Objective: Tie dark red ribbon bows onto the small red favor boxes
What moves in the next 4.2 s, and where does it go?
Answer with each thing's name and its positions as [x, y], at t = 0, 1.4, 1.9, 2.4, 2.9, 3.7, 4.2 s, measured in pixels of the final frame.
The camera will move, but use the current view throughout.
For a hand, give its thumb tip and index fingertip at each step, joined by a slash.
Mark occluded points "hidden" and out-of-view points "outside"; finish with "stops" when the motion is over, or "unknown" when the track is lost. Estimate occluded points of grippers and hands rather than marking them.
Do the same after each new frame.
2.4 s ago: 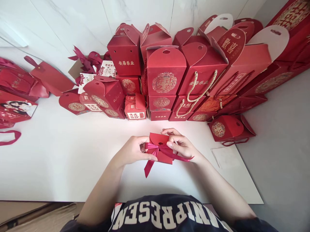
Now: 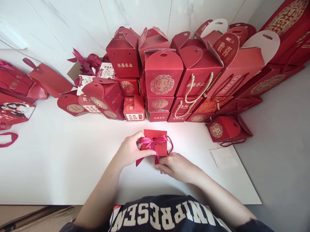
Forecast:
small red favor box with ribbon bow: [155, 143] [145, 140] [145, 141] [143, 143] [151, 152] [152, 150] [152, 149]
left hand: [155, 152]/[144, 146] [143, 137]/[130, 141] [139, 136]/[131, 145] [144, 146]/[133, 145] [152, 157]/[139, 151] [154, 156]/[140, 148] [154, 153]/[140, 146]
right hand: [157, 167]/[161, 173] [158, 160]/[160, 160] [160, 157]/[160, 152] [156, 165]/[155, 166] [162, 145]/[159, 145] [160, 146]/[163, 153] [163, 144]/[165, 153]

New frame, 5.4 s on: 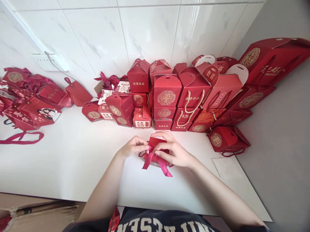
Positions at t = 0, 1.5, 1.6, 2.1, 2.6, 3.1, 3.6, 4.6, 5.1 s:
left hand: [150, 146]/[147, 153] [159, 165]/[151, 149] [158, 159]/[150, 151] [156, 155]/[149, 143] [156, 164]/[153, 173] [162, 180]/[161, 186] [152, 141]/[150, 138] [154, 145]/[148, 153] [155, 142]/[147, 152]
right hand: [157, 153]/[154, 153] [178, 152]/[178, 154] [176, 150]/[177, 156] [171, 183]/[169, 185] [159, 149]/[159, 146] [160, 145]/[161, 143] [178, 143]/[176, 144] [170, 141]/[174, 149] [168, 145]/[174, 153]

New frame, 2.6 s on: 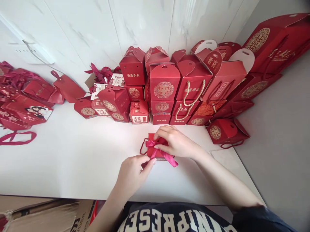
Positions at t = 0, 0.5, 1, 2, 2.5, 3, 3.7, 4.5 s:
small red favor box with ribbon bow: [158, 148] [160, 146] [160, 145] [161, 144] [160, 148] [160, 147] [159, 141] [159, 142]
left hand: [155, 160]/[152, 169] [161, 175]/[160, 181] [149, 137]/[148, 134] [152, 140]/[146, 149] [153, 138]/[145, 148] [150, 135]/[143, 146] [157, 138]/[145, 146] [156, 136]/[147, 146]
right hand: [157, 145]/[157, 142] [158, 141]/[159, 138] [177, 138]/[174, 138] [168, 136]/[173, 144] [167, 141]/[173, 148] [168, 140]/[175, 147] [170, 137]/[170, 135] [168, 159]/[166, 160]

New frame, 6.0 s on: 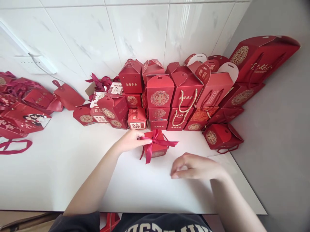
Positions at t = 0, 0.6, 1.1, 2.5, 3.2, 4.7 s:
small red favor box with ribbon bow: [155, 144] [153, 144] [157, 150] [155, 150] [158, 154] [157, 150]
left hand: [152, 140]/[143, 146] [152, 140]/[151, 139] [153, 147]/[154, 144] [146, 150]/[142, 159] [151, 159]/[145, 172] [142, 147]/[140, 140]
right hand: [172, 174]/[173, 177] [165, 143]/[168, 148] [166, 132]/[166, 137] [161, 145]/[162, 152] [161, 144]/[165, 155] [164, 140]/[167, 146]

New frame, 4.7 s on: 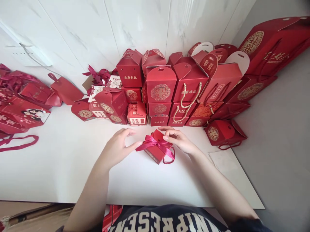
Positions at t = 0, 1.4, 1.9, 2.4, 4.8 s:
small red favor box with ribbon bow: [157, 147] [126, 150] [86, 144] [14, 133] [14, 133]
left hand: [142, 143]/[140, 136] [126, 142]/[110, 134] unknown
right hand: [164, 136]/[168, 142] [162, 155]/[156, 154] [164, 158]/[161, 159] [167, 151]/[163, 151] [174, 130]/[170, 132]

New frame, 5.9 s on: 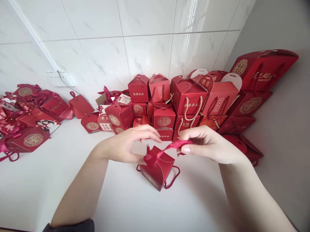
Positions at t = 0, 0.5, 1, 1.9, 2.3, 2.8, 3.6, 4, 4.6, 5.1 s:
dark red satin ribbon: [170, 147] [169, 161] [165, 155] [167, 145] [175, 145] [165, 149] [168, 150] [160, 138] [159, 141] [160, 144]
left hand: [151, 158]/[162, 144] [117, 221]/[181, 180] [144, 180]/[158, 174] [162, 143]/[170, 131] [166, 160]/[174, 161] [162, 162]/[179, 160] [164, 157]/[170, 164] [159, 146]/[166, 152] [156, 144]/[160, 148] [158, 152]/[169, 154]
right hand: [180, 150]/[183, 156] [176, 163]/[175, 159] [176, 150]/[166, 140] [168, 171]/[162, 180] [185, 141]/[168, 143] [173, 134]/[161, 138] [185, 127]/[173, 127] [165, 135]/[161, 145] [171, 144]/[160, 147] [169, 137]/[160, 140]

